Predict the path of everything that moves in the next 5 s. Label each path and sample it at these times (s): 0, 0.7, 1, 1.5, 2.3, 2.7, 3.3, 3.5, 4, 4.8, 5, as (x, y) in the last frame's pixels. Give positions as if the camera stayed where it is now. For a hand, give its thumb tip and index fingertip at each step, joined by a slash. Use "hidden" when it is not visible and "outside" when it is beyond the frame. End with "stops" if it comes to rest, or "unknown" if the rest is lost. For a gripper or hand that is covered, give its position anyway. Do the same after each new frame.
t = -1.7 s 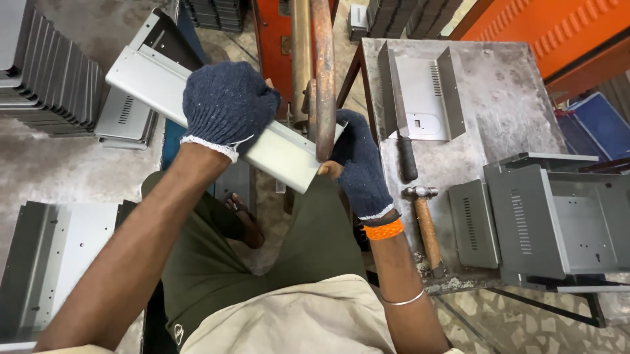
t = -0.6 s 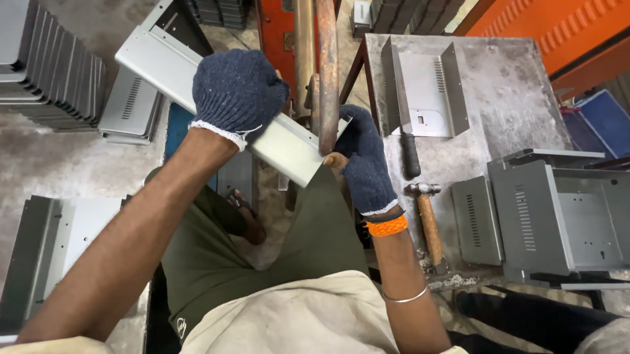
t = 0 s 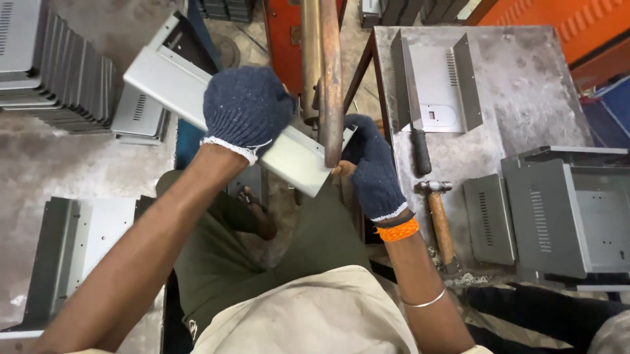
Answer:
grey sheet-metal enclosure: (236, 113) (247, 104) (248, 105) (251, 183) (291, 224) (327, 234) outside outside outside stops
grey sheet-metal chassis with holes: (87, 261) (87, 261) (87, 261) (87, 261) (87, 261) (87, 261) (87, 261) (87, 261) (87, 261) (90, 224) (99, 146)
ball-peen hammer with wooden handle: (439, 220) (439, 220) (439, 220) (453, 246) (426, 264) (440, 226) stops
left hand: (282, 99)/(275, 101) (294, 77)/(285, 73) (296, 85)/(284, 85) (292, 130)/(272, 160) (300, 170)/(293, 193) (338, 184)/(324, 208) (527, 349)/(557, 340) (502, 305)/(500, 298) (356, 219)/(342, 215) (125, 250)/(109, 225) (110, 177)/(104, 148)
right hand: (335, 168)/(344, 125) (381, 116)/(348, 101) (381, 122)/(353, 110) (408, 177)/(427, 162) (411, 235)/(414, 231) (433, 220)/(436, 199) outside outside (455, 204)/(456, 212) (156, 254)/(94, 212) (164, 177)/(147, 152)

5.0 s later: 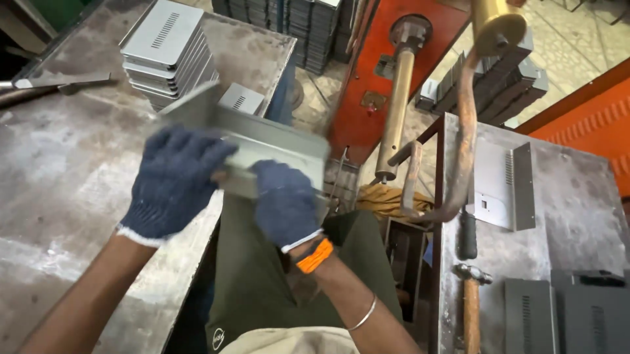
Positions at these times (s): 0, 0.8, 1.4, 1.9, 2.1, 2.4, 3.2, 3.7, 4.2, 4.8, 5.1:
grey sheet-metal chassis with holes: (246, 152) (298, 117) (330, 228) outside outside (571, 287) (597, 316) (578, 309) (606, 333) (542, 288) (558, 297)
small vented metal panel: (240, 100) (246, 113) (238, 180) (255, 203) (305, 217) (322, 204) (349, 204) (369, 214) (373, 224) (369, 218) (376, 215)
left hand: (218, 173)/(226, 149) (251, 134)/(249, 131) (205, 198)/(215, 173) (239, 202)/(296, 197) (278, 225)/(328, 226) (351, 231)/(344, 216) (339, 204)/(357, 214) (359, 207)/(369, 234) (368, 209)/(375, 233) (368, 204)/(372, 224) (382, 199)/(376, 212)
right hand: (261, 189)/(257, 163) (302, 163)/(337, 158) (311, 212)/(351, 203) outside (595, 285)/(589, 264) (492, 253)/(485, 245) (447, 261)/(449, 251) (430, 274)/(434, 255) (445, 277)/(442, 259) (429, 281)/(429, 254) (440, 272)/(437, 255)

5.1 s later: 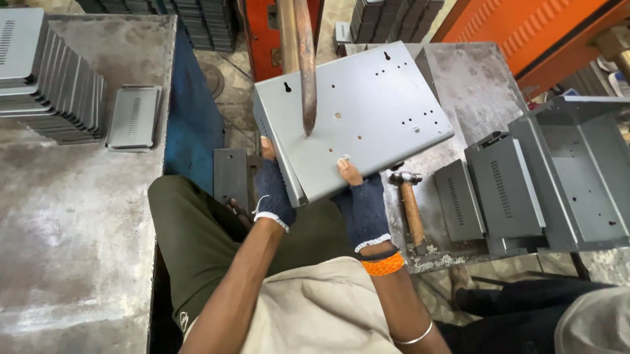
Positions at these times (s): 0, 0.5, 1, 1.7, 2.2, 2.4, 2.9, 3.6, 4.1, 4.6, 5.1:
grey sheet-metal chassis with holes: (352, 120) (353, 97) (351, 75) (348, 76) (345, 93) (343, 93) (348, 80) (352, 82) (350, 73) (345, 78) (323, 73)
small vented metal panel: (278, 148) (279, 131) (278, 101) (278, 104) (305, 160) (327, 165) (338, 158) (335, 162) (358, 153) (342, 157) (316, 155)
left hand: (268, 127)/(282, 146) (315, 185)/(267, 129) (311, 157)/(265, 102) (306, 156)/(268, 103) (257, 119)/(243, 100) (267, 122)/(273, 96) (281, 116)/(292, 104) (280, 118)/(292, 109) (324, 139)/(300, 101) (301, 147)/(278, 110) (264, 146)/(251, 113)
right hand: (343, 172)/(341, 161) (354, 150)/(359, 131) (343, 110)/(354, 110) (348, 118)/(350, 111) (372, 131)/(376, 122) (387, 116)/(381, 114) (396, 123)/(383, 119) (413, 128)/(397, 122) (411, 96)/(401, 90) (398, 111)/(386, 108) (371, 108)/(360, 108)

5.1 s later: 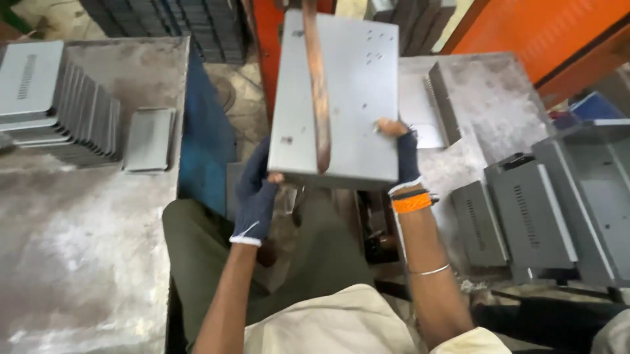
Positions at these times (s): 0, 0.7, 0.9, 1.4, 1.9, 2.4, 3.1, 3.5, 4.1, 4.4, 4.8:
grey sheet-metal chassis with holes: (337, 98) (314, 100) (355, 112) (304, 93) (356, 115) (335, 173) (383, 136) (384, 137) (372, 130) (376, 137) (382, 143)
small vented metal panel: (332, 181) (296, 174) (337, 187) (279, 172) (339, 192) (301, 158) (303, 168) (302, 171) (294, 162) (302, 174) (311, 180)
left hand: (279, 176)/(265, 144) (252, 161)/(239, 142) (297, 168)/(280, 143) (236, 153)/(232, 148) (301, 169)/(267, 145) (310, 144)/(290, 117) (317, 177)/(298, 125) (316, 182)/(299, 134) (306, 164)/(291, 121) (279, 159)/(299, 132) (271, 162)/(304, 136)
right hand: (387, 130)/(374, 129) (370, 129)/(356, 130) (392, 143)/(386, 142) (353, 130)/(347, 116) (393, 160)/(383, 151) (331, 127)/(343, 142) (349, 131)/(356, 127) (344, 136)/(356, 140) (338, 124)/(344, 122) (344, 135)/(349, 132) (349, 135)/(361, 140)

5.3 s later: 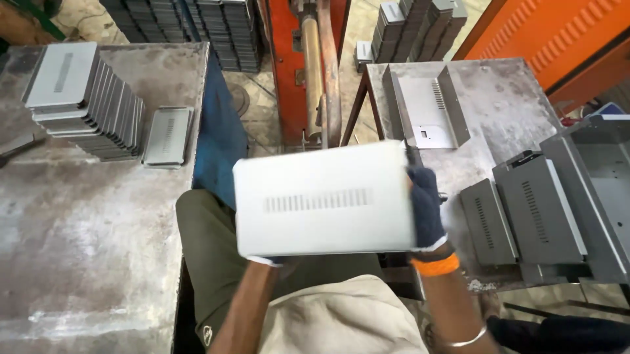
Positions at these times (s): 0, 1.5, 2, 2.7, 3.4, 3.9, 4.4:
grey sheet-metal chassis with holes: (325, 200) (260, 107) (262, 114) (271, 104) (276, 106) (264, 184) (328, 204)
small vented metal panel: (323, 200) hidden hidden hidden hidden hidden (349, 206)
left hand: (251, 164)/(270, 176) (302, 99)/(288, 107) (301, 106)/(296, 108) (310, 93)/(299, 89) (310, 98)/(297, 101) (297, 156)/(287, 175) (294, 169)/(276, 199)
right hand: (395, 161)/(384, 179) (338, 148)/(352, 112) (338, 153)/(347, 119) (357, 114)/(354, 109) (351, 135)/(355, 111) (369, 182)/(359, 143) (361, 182)/(367, 160)

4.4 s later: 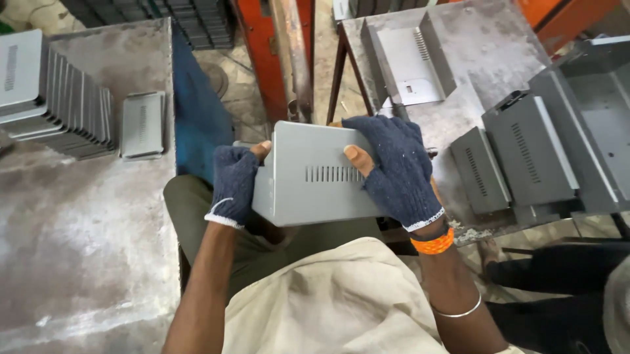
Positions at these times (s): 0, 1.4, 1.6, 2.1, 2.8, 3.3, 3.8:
grey sheet-metal chassis with holes: (310, 175) outside outside outside outside hidden hidden
small vented metal panel: (330, 174) (629, 111) (629, 111) (629, 111) (629, 111) hidden hidden
flat file with black handle: (384, 79) (384, 79) (384, 79) (392, 74) (362, 102) (324, 124) (308, 130)
left hand: (270, 143)/(255, 176) (418, 136)/(420, 115) (393, 137)/(400, 132) (373, 137)/(378, 137) (252, 71)/(265, 71) (284, 51)/(281, 32) (268, 51)/(277, 42)
right hand: (337, 146)/(342, 122) (495, 105)/(509, 89) (404, 108)/(417, 92) (398, 103)/(404, 97) (365, 132)/(361, 124) (335, 157)/(327, 159) (320, 161)/(310, 160)

